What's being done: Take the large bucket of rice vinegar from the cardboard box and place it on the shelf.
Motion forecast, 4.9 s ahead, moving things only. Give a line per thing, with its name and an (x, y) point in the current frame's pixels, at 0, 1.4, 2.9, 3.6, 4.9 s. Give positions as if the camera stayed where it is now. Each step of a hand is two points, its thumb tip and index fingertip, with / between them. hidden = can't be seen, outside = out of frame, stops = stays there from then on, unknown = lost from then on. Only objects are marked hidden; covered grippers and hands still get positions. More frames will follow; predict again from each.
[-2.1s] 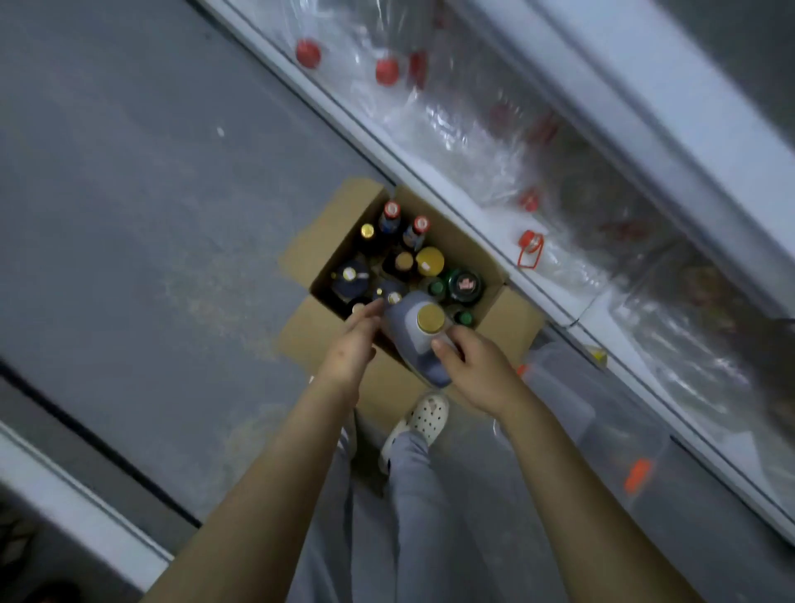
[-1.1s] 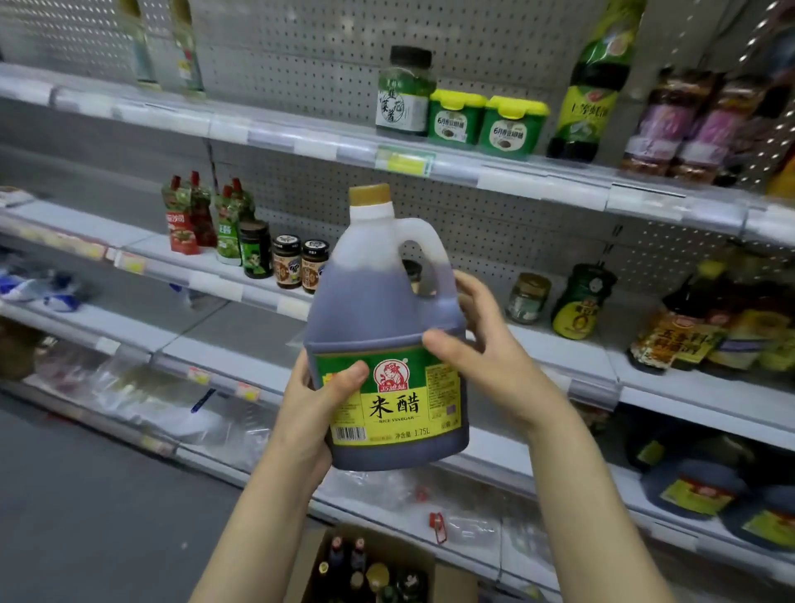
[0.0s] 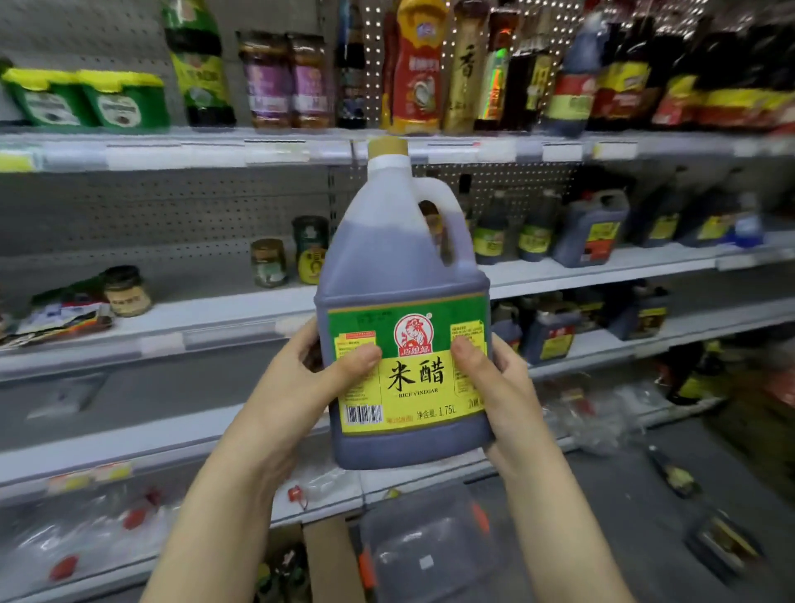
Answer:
large rice vinegar jug: (404, 323) (743, 261) (746, 216) (724, 204) (725, 199)
left hand: (376, 358)/(368, 324) (728, 273)/(701, 266) (725, 233)/(699, 234) (699, 223)/(679, 224) (700, 228)/(682, 222)
right hand: (439, 348)/(436, 331) (757, 282)/(733, 281) (743, 235)/(725, 238) (718, 221)/(704, 222) (708, 230)/(695, 222)

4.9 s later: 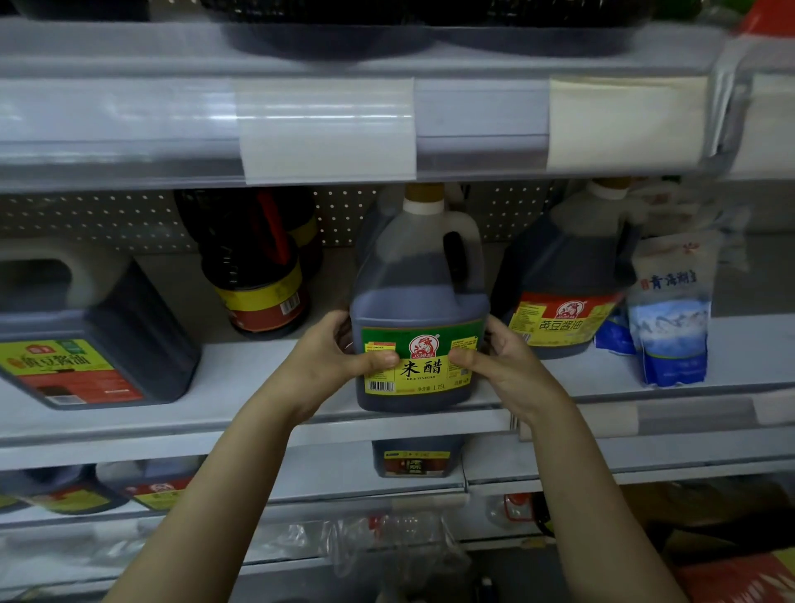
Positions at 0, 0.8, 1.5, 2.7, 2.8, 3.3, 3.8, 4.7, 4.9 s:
large rice vinegar jug: (419, 311) (421, 335) (418, 314) (319, 380) (319, 380) hidden hidden hidden hidden
left hand: (396, 361)/(381, 323) (391, 399)/(372, 323) (389, 383)/(376, 322) (84, 457)/(121, 418) outside unknown
right hand: (449, 359)/(448, 319) (451, 390)/(460, 330) (449, 374)/(457, 316) (295, 371)/(278, 398) (195, 391)/(161, 404) unknown

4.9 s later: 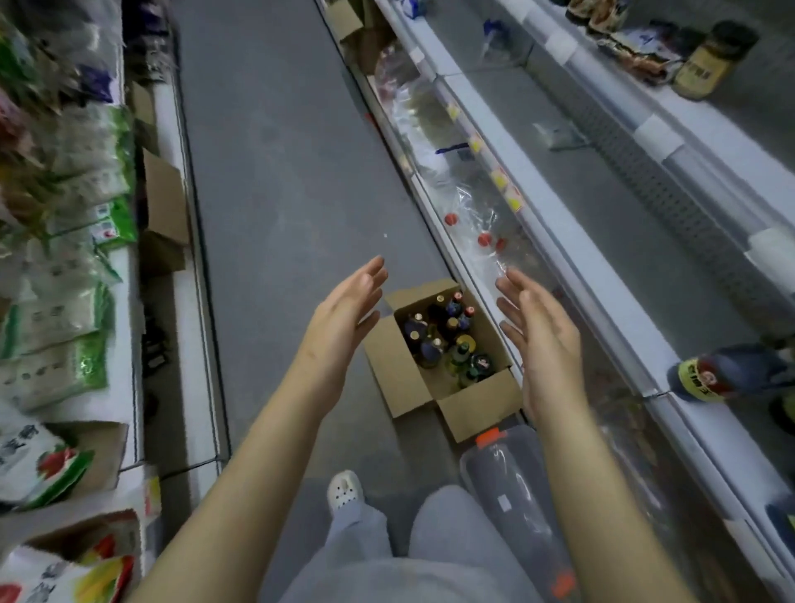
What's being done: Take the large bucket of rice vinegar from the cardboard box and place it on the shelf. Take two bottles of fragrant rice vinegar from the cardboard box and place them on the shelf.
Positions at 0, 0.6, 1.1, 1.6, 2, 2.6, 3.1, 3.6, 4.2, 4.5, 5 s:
small green-label vinegar bottle: (416, 329) (416, 329) (416, 329) (416, 330) (416, 336) (419, 321) (446, 266) (474, 172) (546, 196) (631, 331) outside
small green-label vinegar bottle: (430, 351) (430, 351) (430, 351) (430, 351) (432, 351) (439, 346) (490, 274) (542, 209) (586, 281) (714, 475) outside
left hand: (370, 272)/(381, 254) (434, 235)/(441, 229) (423, 295)/(425, 292) (420, 324)/(426, 317) (422, 328)/(423, 324) (416, 310)/(417, 312) (450, 238)/(452, 239) (509, 126)/(529, 107) (602, 132)/(630, 114) (744, 310)/(782, 291) outside
right hand: (524, 293)/(510, 271) (510, 266)/(506, 252) (455, 315)/(454, 311) (434, 348)/(441, 345) (434, 352)/(434, 354) (441, 343)/(441, 348) (499, 262)/(496, 267) (579, 183)/(576, 182) (662, 269)/(646, 268) outside unknown

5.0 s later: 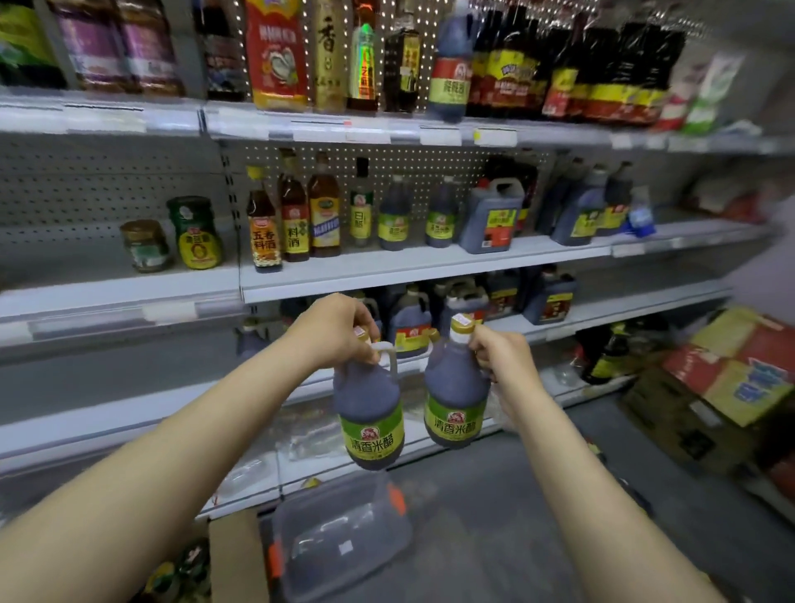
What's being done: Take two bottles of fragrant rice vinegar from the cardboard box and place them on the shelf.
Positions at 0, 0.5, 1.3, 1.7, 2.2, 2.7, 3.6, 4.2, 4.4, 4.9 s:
small green-label vinegar bottle: (369, 409) (421, 377) (408, 263) (408, 229) stops
small green-label vinegar bottle: (456, 389) (492, 369) (457, 248) (453, 214) (446, 221) (446, 218) (450, 225) (455, 225) stops
left hand: (379, 360)/(375, 342) (440, 334)/(432, 321) (421, 225)/(418, 218) (417, 194)/(407, 187) (414, 193)/(407, 182) (441, 238)/(438, 233) (450, 244)/(435, 235) (455, 245)/(438, 235) (456, 244)/(439, 235) (449, 240)/(445, 235)
right hand: (470, 339)/(477, 358) (505, 329)/(514, 332) (464, 224)/(474, 224) (453, 194)/(463, 199) (450, 200)/(459, 198) (454, 219)/(461, 206) (458, 246)/(461, 227) (461, 244)/(461, 236) (464, 243)/(462, 234) (458, 247)/(457, 253)

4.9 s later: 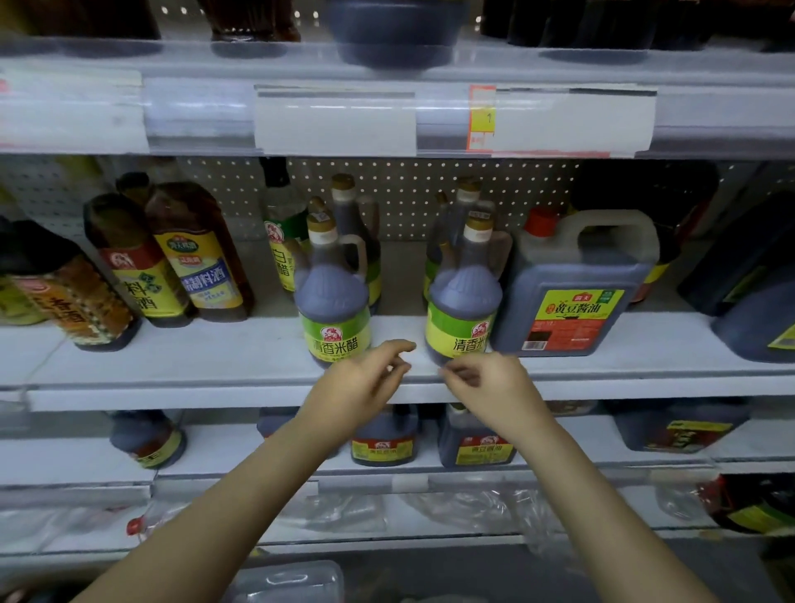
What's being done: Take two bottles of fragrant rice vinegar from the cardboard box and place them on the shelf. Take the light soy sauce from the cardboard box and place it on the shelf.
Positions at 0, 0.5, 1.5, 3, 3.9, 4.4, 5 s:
small green-label vinegar bottle: (333, 302) (337, 305) (359, 302) (388, 289) (388, 289) hidden hidden
left hand: (408, 365)/(412, 343) (314, 347)/(288, 297) (337, 342)/(337, 299) (33, 443)/(86, 404) unknown
right hand: (443, 367)/(443, 375) (330, 331)/(365, 281) (350, 331)/(380, 286) (267, 433)/(278, 398) outside outside outside

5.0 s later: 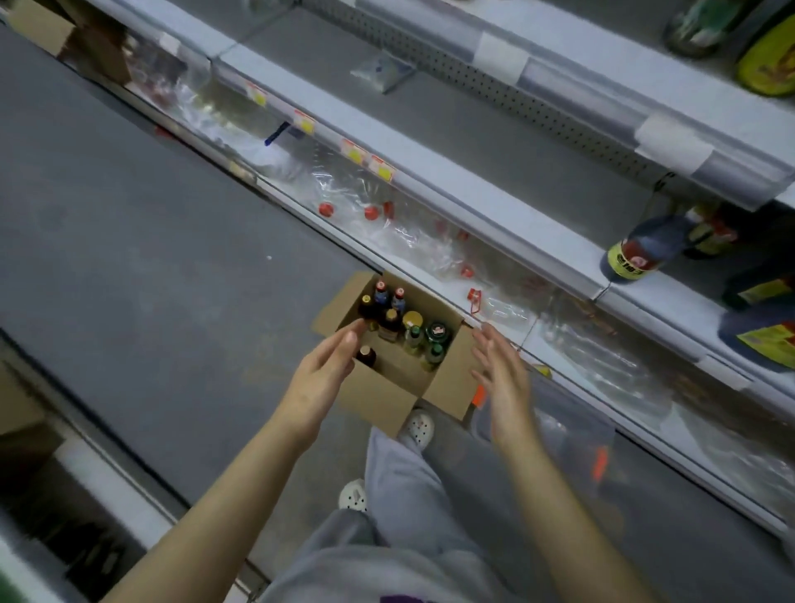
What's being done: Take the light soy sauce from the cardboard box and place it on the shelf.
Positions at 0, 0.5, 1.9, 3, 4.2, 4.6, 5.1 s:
red-label light soy sauce bottle: (366, 357) (366, 357) (374, 340) (421, 17) hidden hidden hidden
left hand: (354, 332)/(366, 315) (347, 293)/(348, 291) (370, 333)/(371, 325) (404, 92)/(418, 66) unknown
right hand: (487, 342)/(483, 321) (418, 311)/(419, 302) (363, 347)/(370, 330) outside unknown

